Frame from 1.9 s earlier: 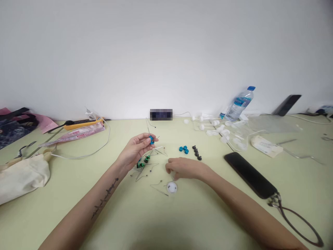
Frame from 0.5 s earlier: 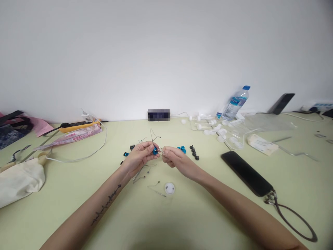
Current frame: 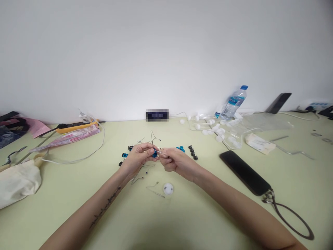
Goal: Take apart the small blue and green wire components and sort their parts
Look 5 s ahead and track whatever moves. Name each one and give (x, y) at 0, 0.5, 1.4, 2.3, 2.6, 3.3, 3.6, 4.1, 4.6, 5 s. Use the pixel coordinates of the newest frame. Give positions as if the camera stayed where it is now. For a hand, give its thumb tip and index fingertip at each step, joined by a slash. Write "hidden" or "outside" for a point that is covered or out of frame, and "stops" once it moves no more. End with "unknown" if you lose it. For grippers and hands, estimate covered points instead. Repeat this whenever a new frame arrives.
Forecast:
blue metal shell: (155, 155) (153, 154) (153, 154) (149, 151) (150, 155) (150, 156) (150, 155) (150, 154) (150, 157) (150, 157)
left hand: (157, 150)/(159, 150) (156, 150)/(159, 151) (157, 147)/(157, 155) (153, 143)/(152, 151) (157, 148)/(155, 156) (156, 148)/(154, 156) (154, 146)/(153, 152) (156, 147)/(155, 154) (156, 150)/(155, 156) (157, 151)/(156, 158)
right hand: (161, 153)/(169, 158) (160, 154)/(164, 164) (158, 157)/(162, 155) (166, 143)/(162, 149) (164, 151)/(163, 156) (163, 154)/(159, 154) (165, 143)/(167, 161) (163, 149)/(162, 151) (162, 152)/(161, 151) (162, 152)/(162, 158)

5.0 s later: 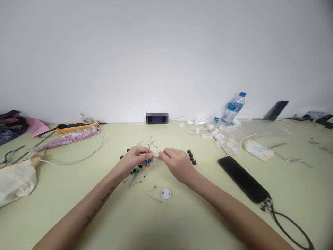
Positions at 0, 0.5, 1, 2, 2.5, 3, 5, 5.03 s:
blue metal shell: (148, 161) (147, 161) hidden hidden hidden (145, 160) (180, 156) (180, 156)
thin bent wire: (149, 143) (150, 144) (151, 145) hidden hidden hidden (139, 144) (139, 144)
small silver rod tool: (157, 156) (156, 156) (156, 154) (163, 165) (164, 167) (164, 152) (160, 165) (160, 165)
left hand: (156, 155)/(154, 162) (155, 156)/(153, 162) (154, 153)/(153, 156) (157, 161)/(155, 165) (169, 188)/(170, 193) (155, 160)/(151, 166) (143, 157)/(141, 160) (143, 157)/(141, 160)
right hand: (160, 156)/(160, 162) (159, 158)/(159, 164) (162, 148)/(160, 165) (169, 164)/(173, 167) (169, 166)/(174, 169) (169, 155)/(169, 163) (185, 166)/(184, 162) (184, 165)/(184, 162)

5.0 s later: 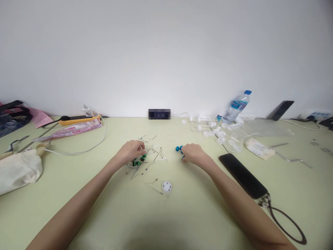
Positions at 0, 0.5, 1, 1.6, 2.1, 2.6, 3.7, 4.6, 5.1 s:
black component with wire: hidden hidden hidden hidden (133, 143) (131, 144) (159, 153) (158, 148) (158, 147)
left hand: (146, 151)/(144, 153) (147, 150)/(144, 153) (148, 150)/(145, 153) (142, 149)/(143, 148) (135, 142)/(136, 143) (137, 150)/(134, 147) (164, 155)/(160, 157) (160, 149)/(157, 150) (160, 148)/(157, 148)
right hand: (186, 160)/(185, 157) (185, 151)/(181, 149) (180, 146)/(179, 150) (181, 151)/(182, 152) (172, 151)/(173, 152) (159, 159)/(155, 156) (163, 147)/(170, 159) (166, 145)/(162, 154) (164, 152)/(164, 150)

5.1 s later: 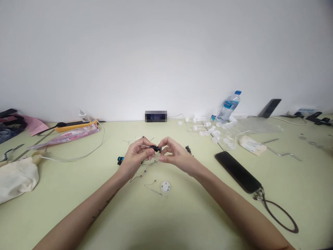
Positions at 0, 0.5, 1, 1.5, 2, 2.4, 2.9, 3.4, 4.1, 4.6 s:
left hand: (156, 149)/(154, 149) (156, 149)/(153, 149) (157, 149)/(154, 150) (155, 147)/(152, 147) (155, 147)/(151, 148) (156, 148)/(153, 149) (156, 148)/(154, 149) (155, 146)/(152, 148) (154, 144)/(151, 151) (157, 145)/(152, 157)
right hand: (160, 152)/(160, 151) (161, 149)/(159, 148) (164, 143)/(162, 155) (159, 155)/(159, 146) (161, 149)/(158, 147) (162, 145)/(159, 151) (162, 146)/(160, 158) (158, 159)/(158, 150) (157, 153)/(158, 144) (163, 155)/(158, 159)

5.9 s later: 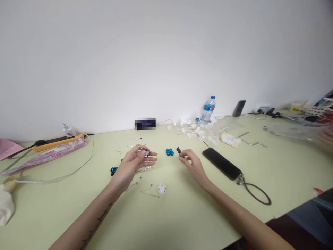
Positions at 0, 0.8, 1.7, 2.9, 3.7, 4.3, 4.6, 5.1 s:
black component with wire: (147, 153) (154, 158) (128, 147) hidden hidden hidden hidden hidden
blue component with wire: (125, 159) (125, 159) (125, 159) (136, 144) (142, 146) stops
black screw cap: hidden hidden (122, 158) (139, 147) (143, 147) (146, 148) (146, 147) (147, 145)
left hand: (148, 148)/(150, 151) (157, 162)/(156, 158) (131, 149)/(131, 148) (139, 145)/(139, 141) (142, 145)/(135, 151) (141, 145)/(135, 149) (141, 145)/(136, 148) (140, 145)/(138, 147)
right hand: (181, 156)/(180, 157) (180, 154)/(175, 156) (148, 165)/(152, 166) (144, 145)/(144, 157) (144, 145)/(144, 151) (147, 141)/(144, 150) (145, 148)/(145, 141) (148, 141)/(147, 151)

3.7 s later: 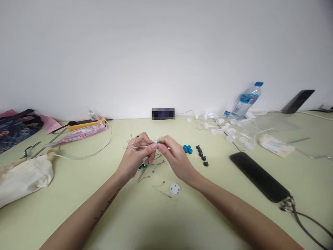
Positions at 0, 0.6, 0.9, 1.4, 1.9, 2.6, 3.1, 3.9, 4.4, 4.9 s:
blue component with wire: (157, 145) (157, 146) (156, 145) (156, 144) (156, 144) (156, 144) (156, 144) (149, 147) (157, 148) (155, 169)
black screw cap: (157, 145) (161, 147) (161, 145) (163, 144) (161, 144) (162, 145) (162, 146) (155, 149) (161, 148) (198, 172)
left hand: (157, 143)/(149, 148) (156, 144)/(149, 146) (156, 144)/(150, 145) (155, 143)/(152, 144) (155, 142)/(151, 145) (155, 142)/(152, 145) (155, 141)/(152, 145) (152, 139)/(145, 151) (158, 141)/(154, 153) (161, 171)/(156, 172)
right hand: (160, 144)/(159, 150) (163, 139)/(159, 148) (160, 148)/(162, 137) (165, 139)/(162, 151) (160, 145)/(159, 145) (167, 134)/(161, 150) (164, 136)/(160, 154) (159, 152)/(153, 155) (160, 143)/(162, 148) (200, 173)/(198, 175)

